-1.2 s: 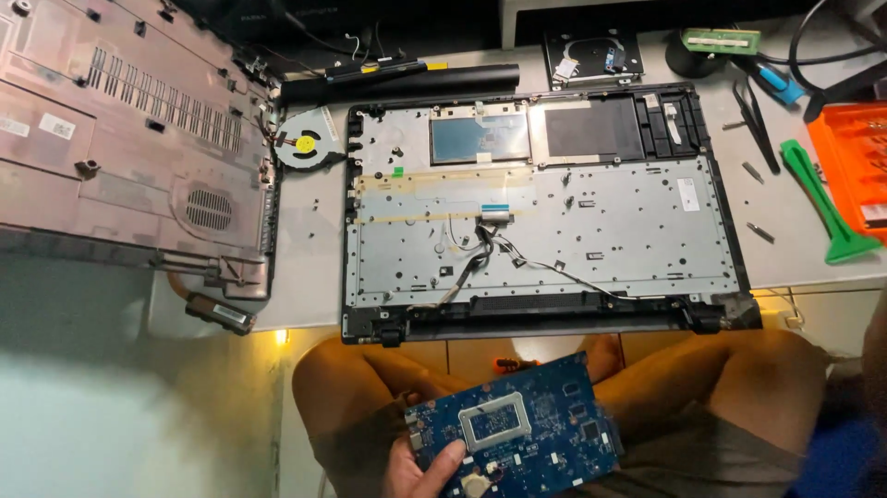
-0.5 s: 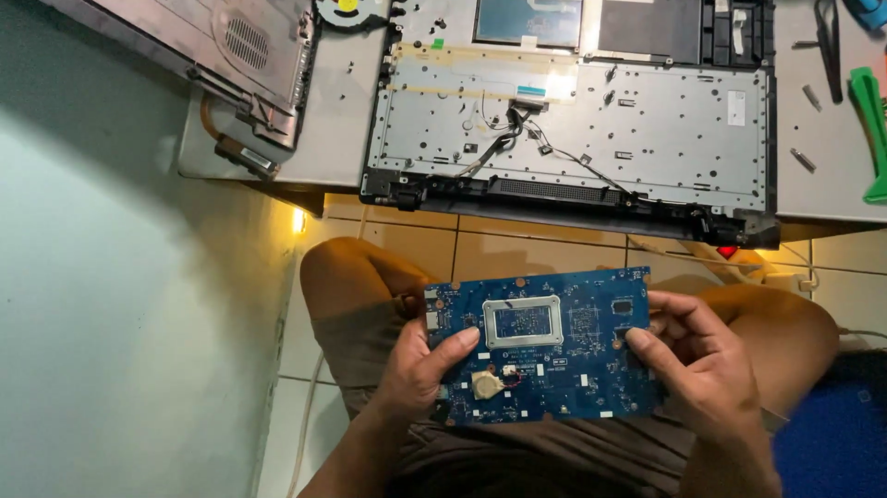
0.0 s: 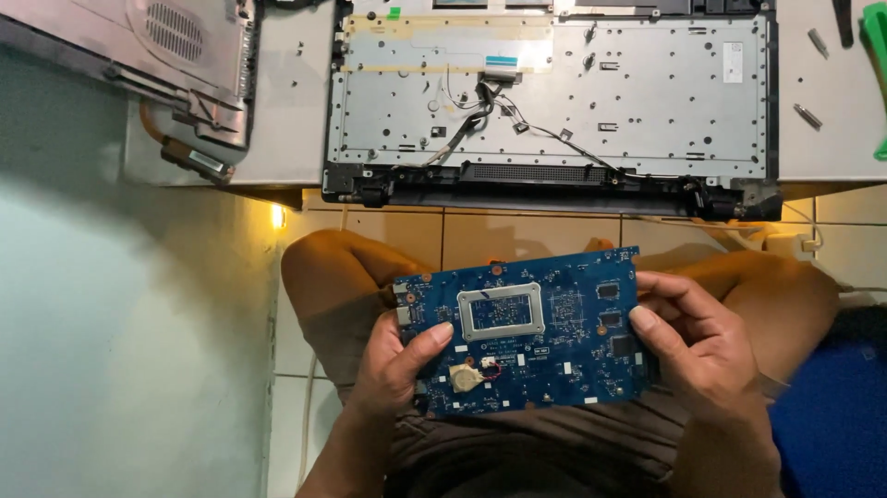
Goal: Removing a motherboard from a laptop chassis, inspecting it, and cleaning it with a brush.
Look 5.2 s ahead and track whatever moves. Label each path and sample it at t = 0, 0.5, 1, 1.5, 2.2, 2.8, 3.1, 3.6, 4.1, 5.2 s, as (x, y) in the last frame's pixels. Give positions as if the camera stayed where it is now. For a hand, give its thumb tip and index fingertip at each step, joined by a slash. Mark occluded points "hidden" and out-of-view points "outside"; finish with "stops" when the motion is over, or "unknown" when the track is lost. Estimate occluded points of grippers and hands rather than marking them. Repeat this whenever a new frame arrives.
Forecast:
blue laptop motherboard: (521, 332) (517, 321) (516, 313) (513, 311) (510, 318) (508, 317) (515, 318) (515, 316) (499, 316) (505, 312)
left hand: (442, 335)/(460, 324) (435, 332)/(447, 314) (436, 332)/(442, 303) (435, 328)/(441, 304) (444, 334)/(461, 321) (449, 338)/(464, 330) (453, 341)/(465, 341) (450, 338)/(469, 330) (439, 335)/(457, 325) (442, 330)/(461, 328)
right hand: (641, 320)/(627, 277) (620, 346)/(617, 276) (619, 332)/(617, 271) (628, 313)/(617, 287) (596, 303)/(630, 257) (498, 368)/(542, 261) (460, 391)/(483, 293) (457, 413)/(469, 318) (495, 366)/(517, 275) (487, 374)/(504, 277)

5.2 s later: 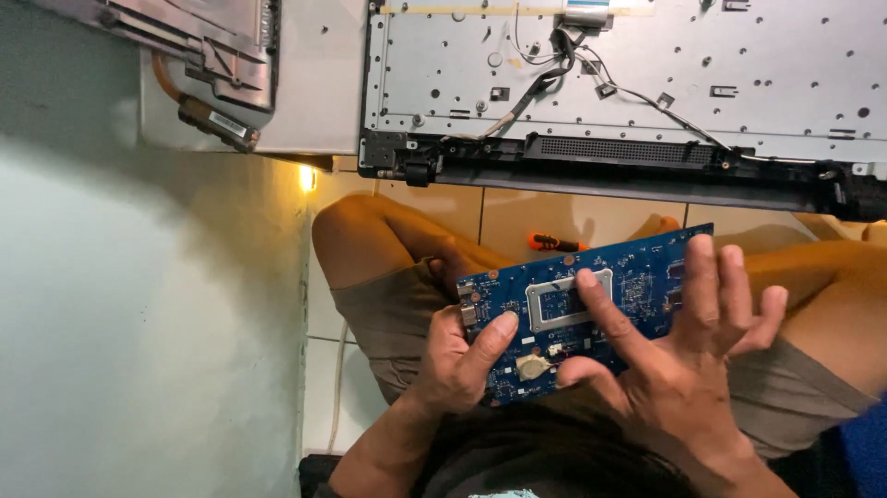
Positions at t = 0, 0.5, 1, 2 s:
blue laptop motherboard: (585, 314) (569, 300) (601, 320) (581, 306)
left hand: (510, 327)/(530, 327) (490, 311)/(510, 310) (518, 326)/(534, 334) (506, 316)/(525, 319)
right hand: (553, 378)/(579, 269) (566, 381)/(594, 287) (544, 379)/(568, 281) (572, 363)/(597, 268)

